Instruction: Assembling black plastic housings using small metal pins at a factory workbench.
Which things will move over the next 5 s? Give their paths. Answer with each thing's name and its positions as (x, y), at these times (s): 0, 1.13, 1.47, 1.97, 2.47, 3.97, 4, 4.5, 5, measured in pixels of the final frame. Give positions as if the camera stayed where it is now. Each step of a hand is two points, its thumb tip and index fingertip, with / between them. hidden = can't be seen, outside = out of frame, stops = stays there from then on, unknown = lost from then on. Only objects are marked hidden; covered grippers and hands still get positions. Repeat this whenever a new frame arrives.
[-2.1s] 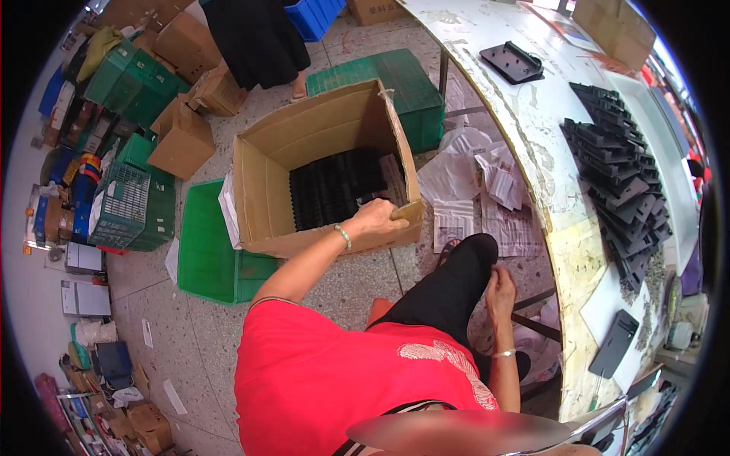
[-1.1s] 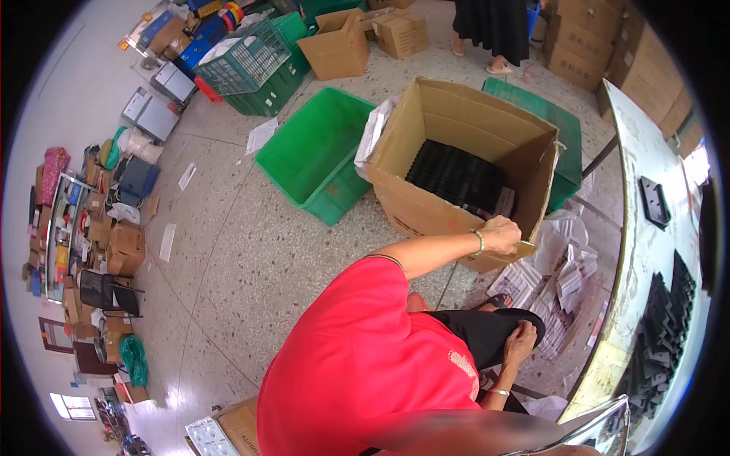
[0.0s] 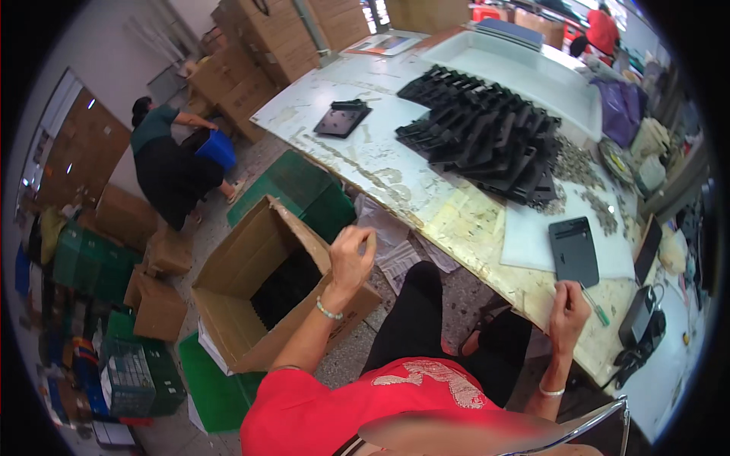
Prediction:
black plastic housing: hidden (370, 105) (471, 199) (468, 223) (375, 159) (418, 130) stops
small green-handled screwdriver: (595, 307) (595, 307) (591, 297) (599, 291) (607, 273) (606, 269) (608, 270) (607, 274) (572, 309)
left hand: (369, 236)/(369, 235) (354, 107)/(355, 103) (433, 177)/(441, 173) (442, 198)/(449, 197) (343, 153)/(341, 148) (479, 211)/(487, 201) (491, 226)/(500, 216) unknown
right hand: (560, 287)/(557, 290) (541, 287)/(542, 290) (584, 294)/(588, 290) (594, 300)/(599, 296) (588, 277)/(604, 274) (583, 279)/(596, 283) (584, 280)/(597, 283) (587, 277)/(598, 277) (581, 293)/(586, 289)

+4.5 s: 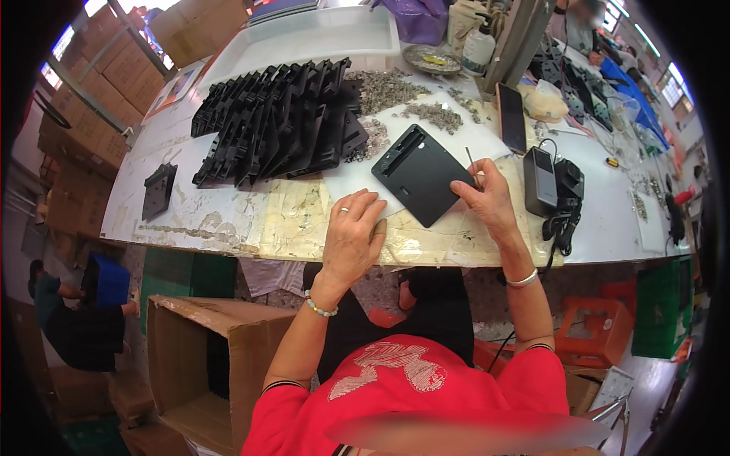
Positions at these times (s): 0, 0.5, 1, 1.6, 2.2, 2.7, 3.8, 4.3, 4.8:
black plastic housing: (423, 174) (423, 173) (414, 193) (416, 201) stops
small green-handled screwdriver: (473, 170) (449, 232) (417, 253) (495, 167) (446, 125) (445, 127) (455, 121) (445, 116) (434, 125)
right hand: (454, 185)/(467, 177) (452, 208)/(453, 202) (426, 241)/(421, 234) (472, 163)/(462, 189) (434, 106)/(432, 146) (431, 107)/(429, 147) (440, 105)/(440, 140) (431, 103)/(432, 137) (415, 110)/(415, 144)

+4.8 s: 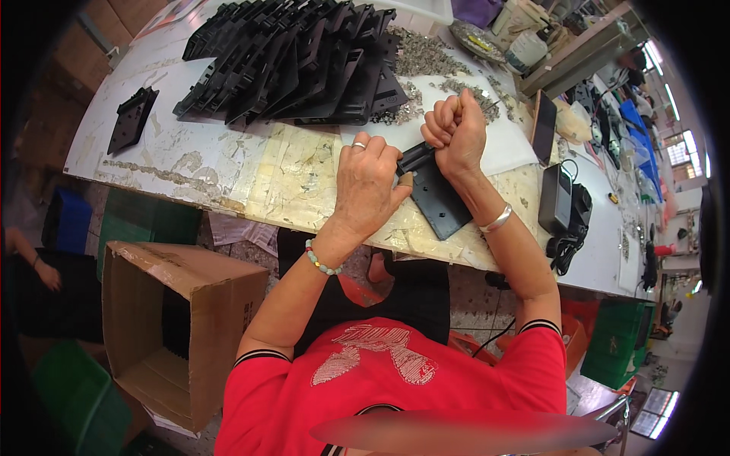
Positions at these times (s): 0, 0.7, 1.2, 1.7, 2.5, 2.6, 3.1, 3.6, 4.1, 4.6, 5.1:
black plastic housing: (438, 192) (436, 203) (436, 201) (444, 195) (482, 161) (465, 170) (445, 178) (443, 163) (389, 173) (404, 223) (401, 253)
small green-handled screwdriver: (484, 112) (456, 125) (432, 129) (467, 144) (515, 170) (505, 177) (454, 212) hidden hidden hidden (441, 180)
left hand: (404, 178)/(398, 161) (401, 178)/(392, 158) (403, 181)/(395, 165) (399, 175)/(392, 159) (391, 161)/(393, 135) (379, 155)/(382, 132) (377, 148)/(385, 137) (388, 150)/(383, 126) (342, 149)/(340, 133) (345, 198)/(351, 185) (342, 225)/(361, 208)
right hand: (466, 88)/(457, 124) (431, 98)/(423, 147) (403, 109)/(404, 156) (463, 82)/(448, 113) (488, 166)/(495, 165) (488, 170)/(491, 166) (467, 198)/(465, 189) (471, 179)/(479, 172) (436, 147)/(434, 152) (449, 171)/(442, 171) (420, 205)/(424, 212)

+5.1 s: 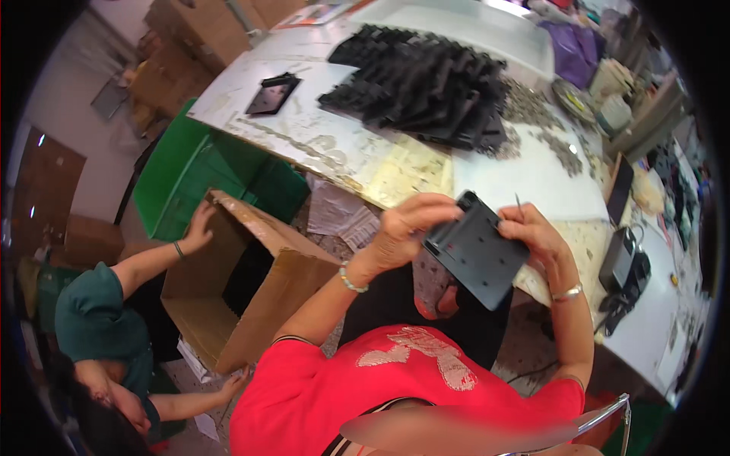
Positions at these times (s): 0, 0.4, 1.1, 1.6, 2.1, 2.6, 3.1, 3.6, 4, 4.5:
black plastic housing: (477, 250) (415, 132) (270, 92) stops
black plastic housing: (347, 91) (347, 91) (347, 91) (347, 91) (347, 91) (350, 89) (341, 88) (391, 153) (498, 210) (496, 223)
small green-handled screwdriver: (521, 212) (523, 208) (517, 207) (515, 208) (517, 210) (513, 207) (511, 204) (518, 202) (549, 183) (568, 182)
left hand: (437, 226)/(455, 214) (381, 153)/(373, 142) (255, 98)/(252, 102) (252, 102)/(249, 112) (254, 103)/(253, 108) (328, 102)/(345, 88) (324, 115)/(332, 99) (341, 178)/(359, 150) (446, 188)/(466, 188) (482, 179)/(492, 178)
right hand: (501, 228)/(503, 236) (504, 215)/(501, 239) (500, 214)/(502, 237) (498, 215)/(500, 238) (497, 218)/(498, 239) (494, 217)/(493, 237) (493, 214)/(493, 234) (498, 212)/(495, 224) (524, 197)/(523, 179) (544, 188)/(544, 191)

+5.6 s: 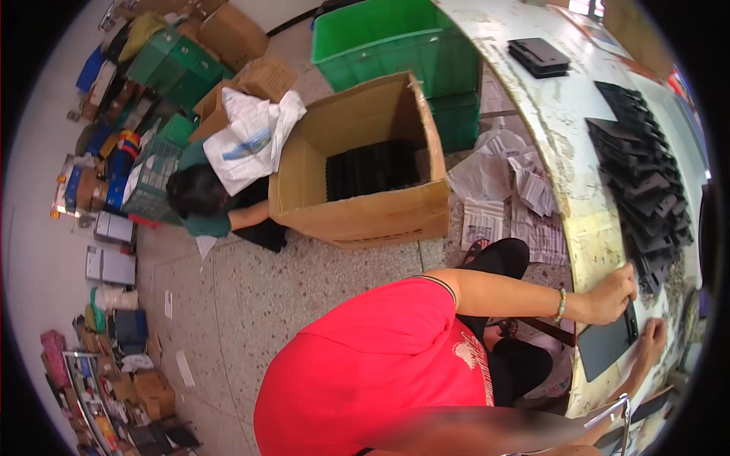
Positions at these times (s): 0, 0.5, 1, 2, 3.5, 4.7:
left hand: (623, 300)/(627, 302) (632, 311)/(633, 309) (633, 326)/(634, 317) (623, 308)/(624, 303) (628, 315)/(625, 311) (626, 310)/(622, 307)
right hand: (653, 319)/(649, 328) (666, 337)/(669, 331) (657, 318)/(656, 318) (631, 309)/(632, 307) (638, 315)/(635, 318) (634, 314)/(630, 320)

